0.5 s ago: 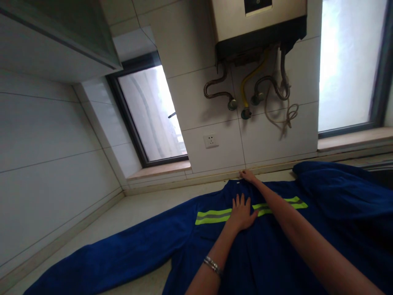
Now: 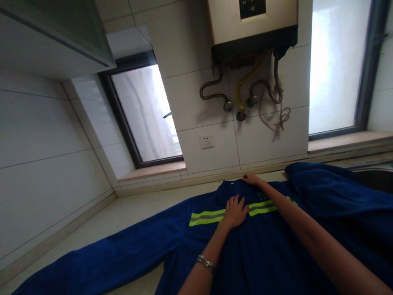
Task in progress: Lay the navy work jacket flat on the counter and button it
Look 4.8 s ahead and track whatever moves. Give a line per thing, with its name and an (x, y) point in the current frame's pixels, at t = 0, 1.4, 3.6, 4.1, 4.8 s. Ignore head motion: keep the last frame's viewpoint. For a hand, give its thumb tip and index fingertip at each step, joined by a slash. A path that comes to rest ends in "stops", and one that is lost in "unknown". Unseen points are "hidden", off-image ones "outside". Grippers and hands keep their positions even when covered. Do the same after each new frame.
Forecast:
navy work jacket with reflective stripes: (238, 244) (238, 244) outside outside outside
left hand: (248, 206)/(245, 198) (246, 213)/(234, 199) unknown

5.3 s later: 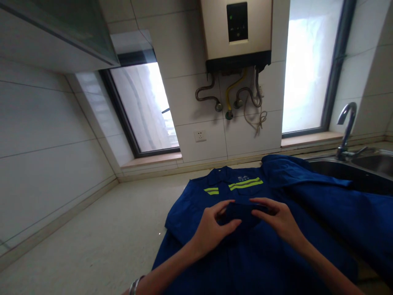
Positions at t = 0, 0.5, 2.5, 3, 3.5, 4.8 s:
left hand: (237, 221)/(234, 202) (231, 227)/(237, 222) unknown
right hand: (253, 212)/(249, 200) (260, 227)/(252, 217) unknown

